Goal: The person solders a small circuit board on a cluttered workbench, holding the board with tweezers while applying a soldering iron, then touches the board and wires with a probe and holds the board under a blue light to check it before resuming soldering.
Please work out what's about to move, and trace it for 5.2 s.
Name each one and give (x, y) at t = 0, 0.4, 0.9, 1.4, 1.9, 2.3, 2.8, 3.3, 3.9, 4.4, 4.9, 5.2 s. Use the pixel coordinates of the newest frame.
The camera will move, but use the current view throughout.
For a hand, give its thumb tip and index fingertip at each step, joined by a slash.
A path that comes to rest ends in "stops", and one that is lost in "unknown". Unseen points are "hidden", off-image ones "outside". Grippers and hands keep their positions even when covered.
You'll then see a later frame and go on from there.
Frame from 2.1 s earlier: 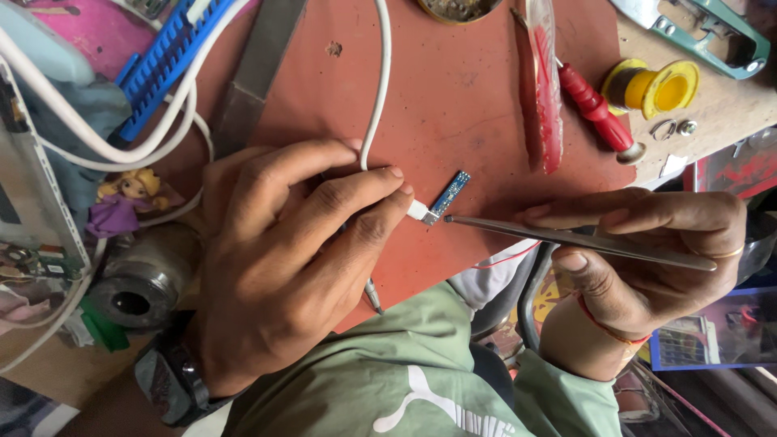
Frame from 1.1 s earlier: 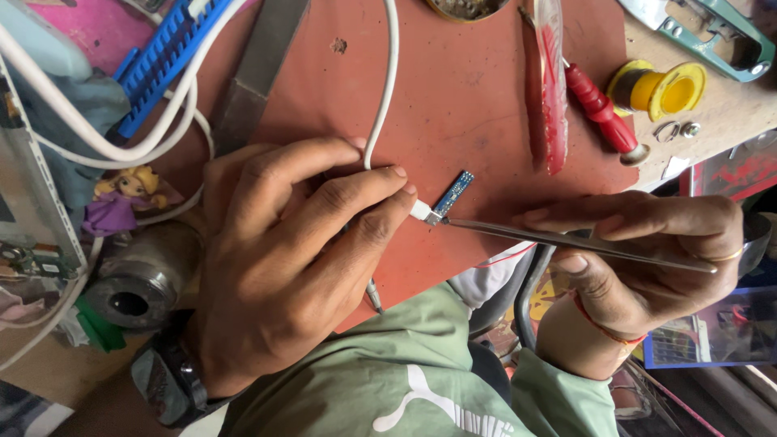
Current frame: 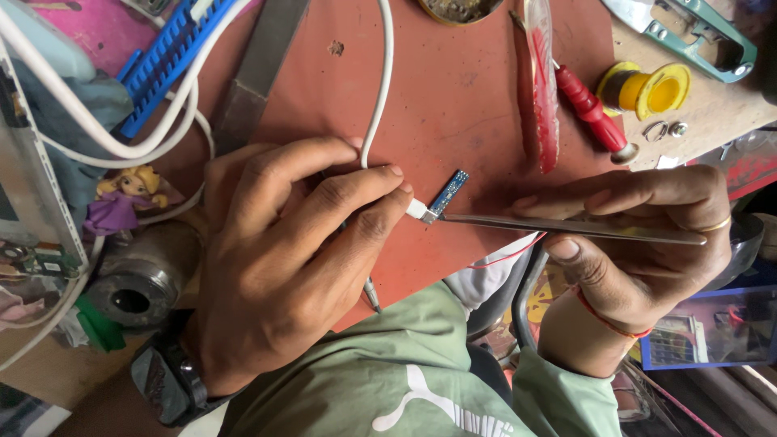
metal tweezers: (575, 228) (579, 234) (577, 226) (583, 232) (595, 244) (594, 247) (585, 248) (578, 244) (581, 244) (540, 268) (527, 276) (533, 274)
tiny black chip: (441, 217) (442, 218) (444, 218) (446, 218) (463, 205) (460, 206) (460, 206) (460, 206) (462, 207) (463, 190) (450, 192) (450, 193)
left hand: (387, 217)/(401, 189) (388, 218)/(401, 188) (386, 216)/(399, 186) (382, 213)/(400, 188) (383, 215)/(397, 186) (379, 214)/(396, 185) (387, 213)/(397, 186) (387, 212)/(397, 188) (383, 214)/(397, 187) (413, 225)/(401, 191) (413, 230)/(411, 201) (413, 227)/(411, 202)
right hand: (564, 221)/(624, 201) (566, 228)/(623, 206) (567, 218)/(629, 196) (575, 223)/(630, 206) (571, 235)/(646, 231) (587, 241)/(651, 229) (582, 245)/(624, 240) (572, 242)/(614, 236) (580, 242)/(621, 240) (549, 270)/(584, 284) (518, 272)/(553, 287) (533, 273)/(565, 286)

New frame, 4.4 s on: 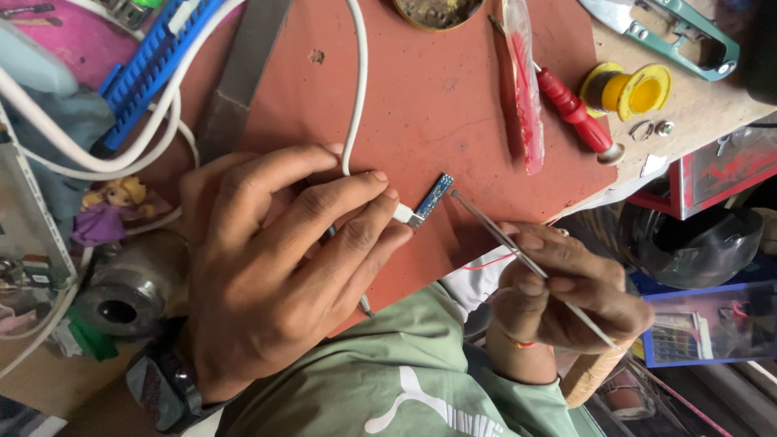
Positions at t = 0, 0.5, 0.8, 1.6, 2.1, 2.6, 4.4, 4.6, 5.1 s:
left hand: (403, 229)/(390, 195) (403, 233)/(400, 205) (403, 231)/(400, 206) (404, 233)/(400, 206) (399, 231)/(400, 208) (398, 233)/(403, 210) (398, 234)/(402, 207) (398, 235)/(402, 206) (400, 244)/(405, 213)
right hand: (543, 271)/(578, 284) (512, 273)/(548, 287) (527, 273)/(560, 286) (532, 279)/(570, 279) (531, 277)/(571, 279) stops

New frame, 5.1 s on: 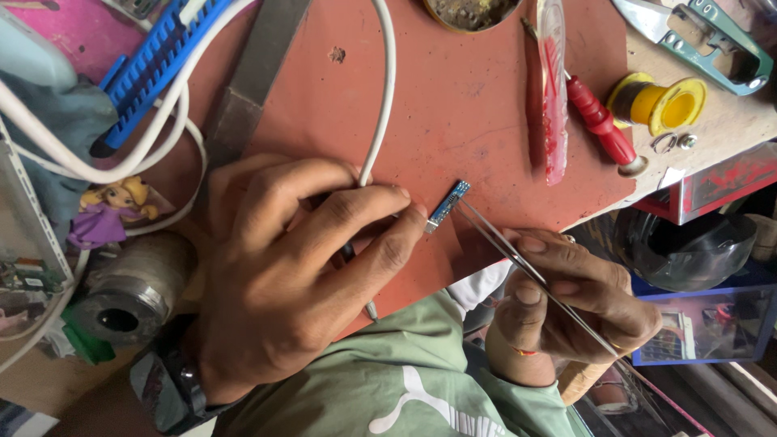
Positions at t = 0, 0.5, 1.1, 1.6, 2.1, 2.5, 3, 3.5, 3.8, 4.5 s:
left hand: (409, 249)/(416, 218) (407, 251)/(450, 204) (404, 254)/(443, 205) (401, 244)/(444, 203) (398, 241)/(444, 206) (389, 242)/(441, 204) (395, 249)/(437, 208) (400, 243)/(439, 206) (397, 237)/(437, 208) (403, 242)/(440, 213)
right hand: (540, 279)/(580, 283) (537, 281)/(586, 289) (543, 271)/(583, 287) (543, 277)/(574, 288) (542, 281)/(573, 287) (549, 277)/(585, 287) (540, 284)/(582, 293) (539, 281)/(579, 292) (535, 278)/(568, 290) (537, 280)/(560, 295)

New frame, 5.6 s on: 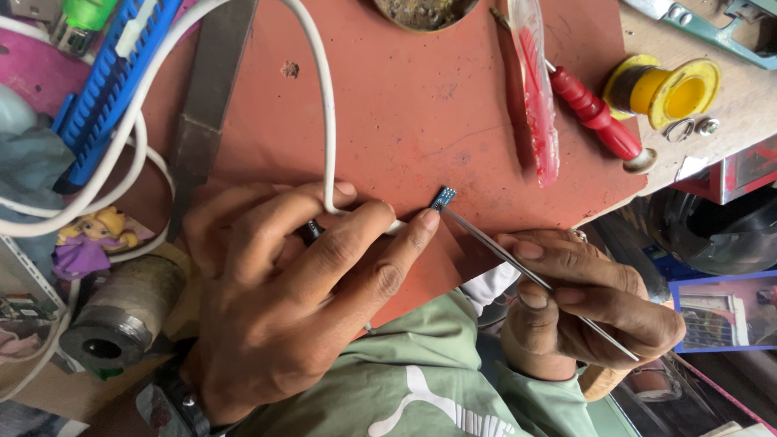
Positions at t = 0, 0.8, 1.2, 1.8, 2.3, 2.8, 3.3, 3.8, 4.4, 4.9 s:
metal tweezers: (541, 283) (541, 284) (540, 281) (547, 272) (583, 305) (675, 301) (529, 205) (519, 182) (528, 179) (627, 212)
left hand: (400, 256)/(432, 221) (405, 252)/(431, 225) (404, 252)/(427, 218) (414, 257)/(419, 219) (401, 263)/(419, 211) (393, 252)/(427, 201) (392, 270)/(429, 202) (394, 268)/(426, 205) (389, 263)/(428, 208) (386, 264)/(431, 203)
right hand: (537, 286)/(566, 297) (539, 285)/(566, 296) (537, 281)/(563, 299) (552, 280)/(599, 284) (595, 335)/(602, 284) (721, 322)/(673, 284) (481, 209)/(514, 190) (462, 202)/(500, 178) (474, 194)/(512, 180) (549, 205)/(588, 212)

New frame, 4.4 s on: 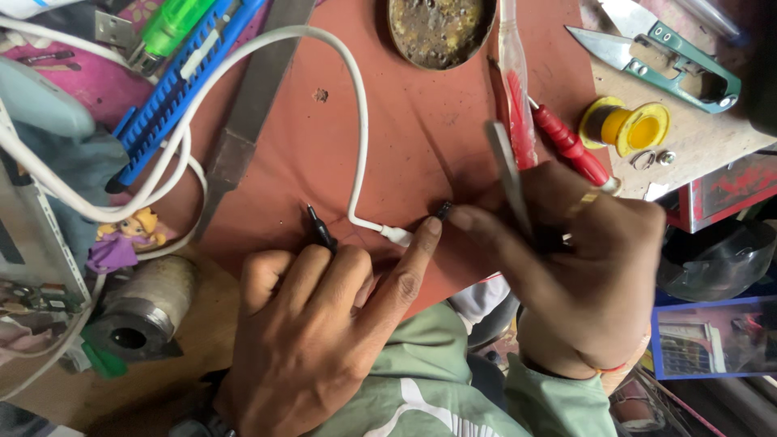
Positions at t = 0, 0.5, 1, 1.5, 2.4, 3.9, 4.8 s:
metal tweezers: (517, 200) (603, 233) (504, 203) stops
right hand: (469, 213)/(503, 201) (536, 225)/(570, 232) (457, 219)/(488, 176) (455, 214)/(485, 201) (459, 218)/(488, 209) stops

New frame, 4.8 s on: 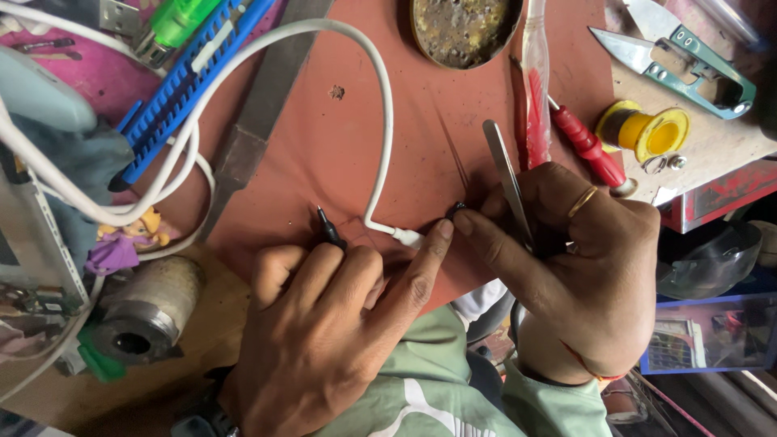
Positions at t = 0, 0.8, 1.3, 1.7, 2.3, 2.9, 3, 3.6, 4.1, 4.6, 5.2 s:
metal tweezers: (515, 199) (521, 197) (510, 199) (654, 267) (535, 306) (531, 303) stops
left hand: (399, 278)/(441, 225) (409, 277)/(442, 222) (418, 276)/(440, 222) (404, 279)/(434, 226) (402, 281)/(435, 231) (399, 278)/(434, 231) (409, 270)/(430, 234) (414, 276)/(413, 248) (408, 271)/(409, 245) (412, 267)/(410, 245) (407, 270)/(410, 239)
right hand: (468, 222)/(497, 212) (474, 218)/(498, 216) (468, 219)/(497, 211) (632, 256)/(646, 244) (486, 276)/(508, 270) (478, 272)/(506, 265) (479, 271)/(504, 262) (479, 268)/(504, 266) (477, 267)/(501, 264) (475, 265)/(500, 264) (480, 279)/(501, 273)

